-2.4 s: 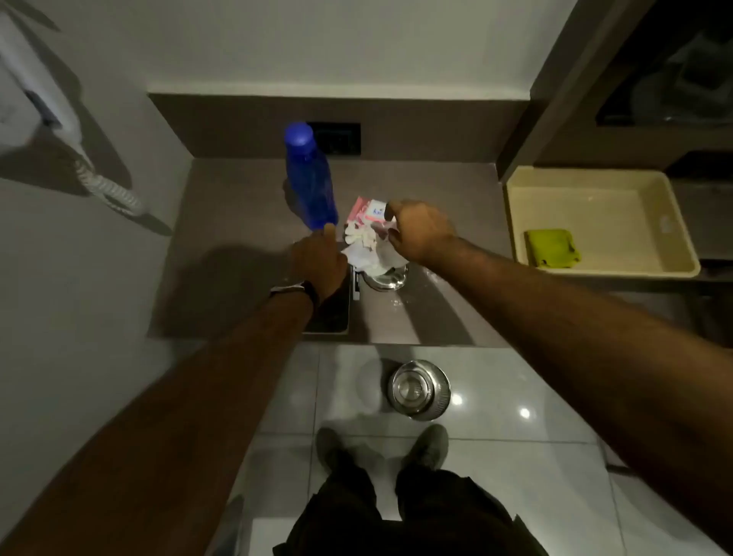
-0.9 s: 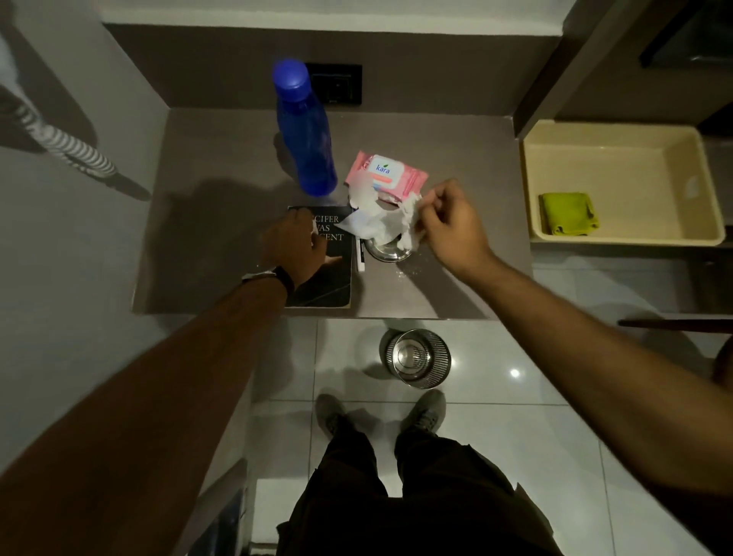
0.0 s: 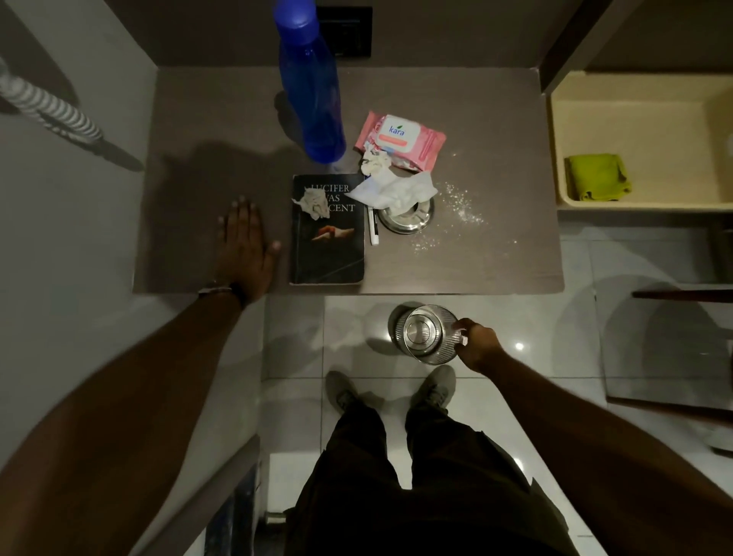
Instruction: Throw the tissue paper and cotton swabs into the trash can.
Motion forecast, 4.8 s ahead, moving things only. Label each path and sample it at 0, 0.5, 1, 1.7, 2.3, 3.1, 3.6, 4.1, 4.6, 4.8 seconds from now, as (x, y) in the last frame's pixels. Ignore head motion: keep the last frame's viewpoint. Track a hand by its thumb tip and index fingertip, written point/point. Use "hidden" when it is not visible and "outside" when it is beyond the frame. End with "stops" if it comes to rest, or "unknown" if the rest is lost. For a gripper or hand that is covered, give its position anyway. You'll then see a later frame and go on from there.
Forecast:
flat white tissue sheet: (393, 191) (393, 191) (378, 190) (450, 261) (405, 340) stops
crumpled white tissue: (313, 204) (313, 204) (313, 204) (313, 204) (313, 204) (311, 201) (337, 201) (444, 326) hidden hidden
right hand: (459, 346)/(456, 330) (452, 297)/(450, 294) (394, 199)/(407, 180) (472, 274)/(474, 269) (444, 403)/(445, 385) (312, 214)/(325, 195) (342, 213)/(348, 204) (446, 332)/(452, 331) (418, 348)/(414, 345) (391, 268)/(393, 275)

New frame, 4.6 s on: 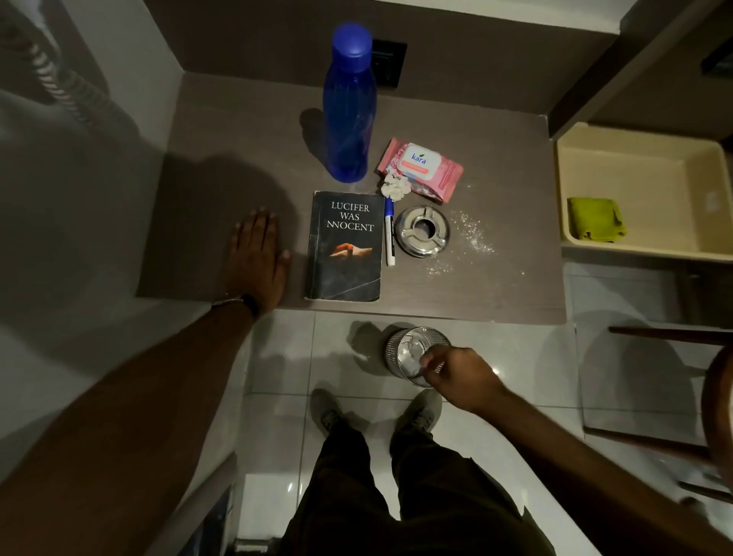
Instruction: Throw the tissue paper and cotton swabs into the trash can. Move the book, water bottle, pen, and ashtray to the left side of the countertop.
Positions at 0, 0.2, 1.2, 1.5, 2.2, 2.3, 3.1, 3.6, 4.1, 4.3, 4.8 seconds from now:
white tissue wad: (395, 185) (395, 185) (429, 194) (482, 315) hidden hidden hidden hidden hidden hidden hidden
black paperback book: (346, 245) (346, 245) (346, 245) (346, 245) (346, 245) (346, 245) (344, 245) (343, 239) (237, 197) (211, 199) (174, 203)
left hand: (285, 251)/(270, 217) (285, 249)/(270, 217) (284, 249)/(270, 217) (285, 249)/(270, 217) (285, 249)/(269, 217) (285, 250)/(269, 218) (309, 266)/(281, 224) (313, 253)/(316, 274) (209, 231)/(201, 218) (184, 236)/(173, 213) (180, 242)/(138, 225)
right hand: (428, 372)/(424, 368) (415, 291)/(414, 298) (434, 196)/(431, 184) (483, 319)/(486, 308) (430, 354)/(425, 344) (418, 332)/(417, 333) (359, 287)/(383, 275) (354, 289)/(371, 273) (271, 245)/(277, 230) (245, 243)/(252, 227) (227, 253)/(228, 237)

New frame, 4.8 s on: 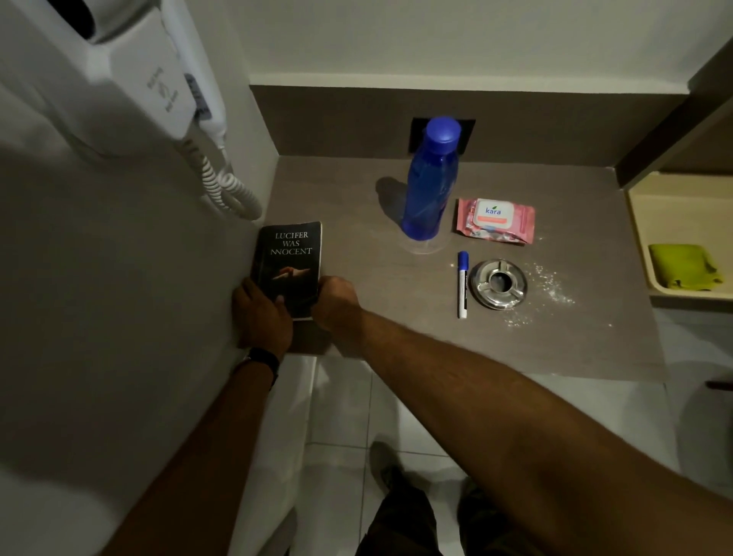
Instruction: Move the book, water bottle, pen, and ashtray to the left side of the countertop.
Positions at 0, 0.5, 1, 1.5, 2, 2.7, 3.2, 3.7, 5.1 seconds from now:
blue water bottle: (431, 181) (431, 181) (431, 177) (388, 158) (289, 110) (272, 117) (275, 125) stops
white marker pen with blue cap: (463, 284) (463, 284) (463, 284) (463, 284) (463, 284) (463, 284) (466, 273) (442, 261) (307, 191)
round steel ashtray: (498, 284) (498, 284) (498, 284) (498, 284) (498, 284) (500, 280) (501, 278) (487, 272) (334, 201)
left hand: (278, 299)/(244, 285) (363, 261)/(326, 235) (451, 206)/(420, 168) (408, 170)/(382, 140) (318, 120)/(273, 101) (308, 135)/(244, 128) (488, 286)/(463, 294) (444, 279)/(436, 285) (301, 195)/(294, 205)
right hand: (317, 309)/(317, 294) (362, 323)/(363, 316) (450, 235)/(462, 226) (411, 170)/(438, 128) (460, 323)/(464, 298) (478, 304)/(520, 273) (478, 292)/(522, 257) (460, 288)/(508, 253) (406, 216)/(421, 182)

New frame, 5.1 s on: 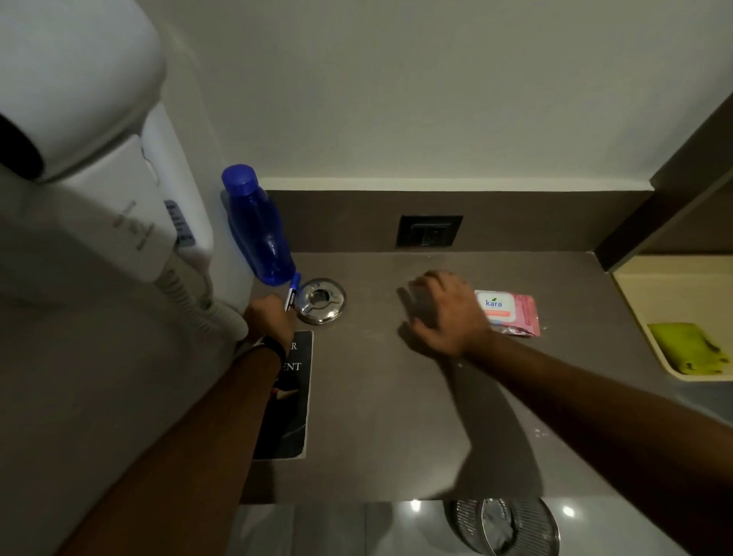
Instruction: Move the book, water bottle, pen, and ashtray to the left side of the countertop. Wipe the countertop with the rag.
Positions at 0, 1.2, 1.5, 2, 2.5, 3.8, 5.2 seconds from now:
pink wet wipes pack: (504, 311) (336, 380) (338, 395) stops
yellow-green rag: (688, 347) (688, 347) (688, 347) (689, 344) (664, 334) (449, 382) (424, 353)
left hand: (287, 299)/(279, 310) (295, 391)/(304, 410) (298, 410)/(302, 414) (412, 425)/(395, 421) (426, 391)/(404, 358) (415, 393)/(403, 360) (408, 391)/(386, 357)
right hand: (408, 318)/(419, 280) (308, 387)/(353, 370) (404, 405)/(414, 385) (721, 364)/(728, 359) (673, 339)/(695, 346) (492, 409)/(463, 391) (446, 383)/(433, 360)

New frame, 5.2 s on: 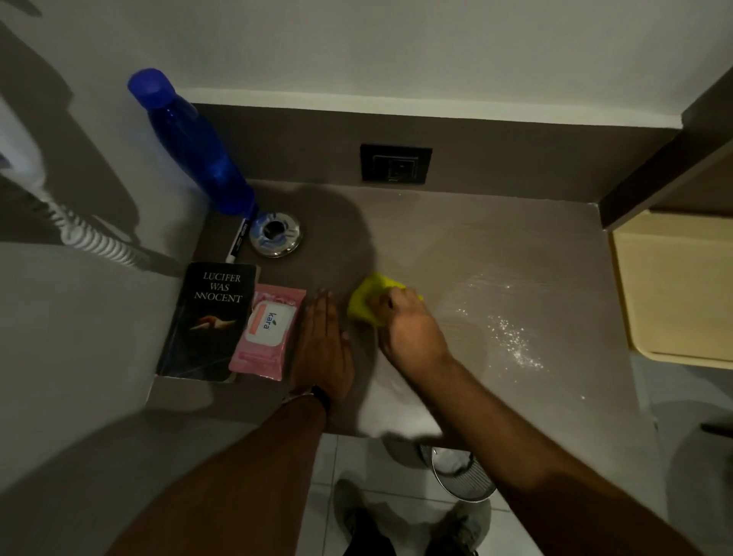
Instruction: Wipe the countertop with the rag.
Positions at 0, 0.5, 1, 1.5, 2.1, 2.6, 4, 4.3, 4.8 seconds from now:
yellow-green rag: (376, 298) (330, 260) (426, 258) (402, 203) (396, 349) (487, 268) (419, 425) (484, 350) (465, 414)
right hand: (383, 331)/(374, 307) (342, 277)/(323, 261) (430, 290)/(431, 266) (407, 217)/(402, 197) (400, 388)/(394, 352) (486, 297)/(492, 266) (414, 466)/(399, 425) (470, 388)/(466, 351) (464, 454)/(451, 419)

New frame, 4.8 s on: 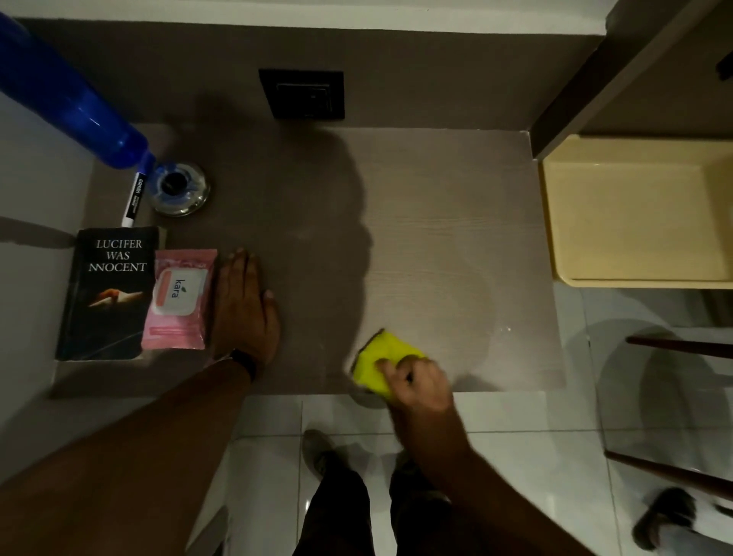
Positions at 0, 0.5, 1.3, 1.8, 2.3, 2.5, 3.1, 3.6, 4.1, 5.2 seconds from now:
yellow-green rag: (384, 361) (370, 286) (407, 342) (447, 380) (428, 301) (390, 220) (268, 300) (304, 376) (227, 243) (500, 212)
left hand: (265, 290)/(247, 257) (264, 290)/(247, 256) (264, 290)/(246, 256) (265, 290)/(246, 257) (263, 290)/(247, 258) (265, 290)/(249, 257) (248, 288)/(222, 264) (258, 315)/(236, 284) (270, 300)/(218, 272) (267, 303)/(227, 271)
right hand: (397, 397)/(383, 365) (382, 315)/(376, 281) (428, 370)/(405, 344) (444, 424)/(445, 384) (430, 329)/(429, 292) (390, 243)/(394, 214) (272, 322)/(261, 299) (329, 387)/(300, 382) (230, 264)/(219, 237) (491, 235)/(509, 205)

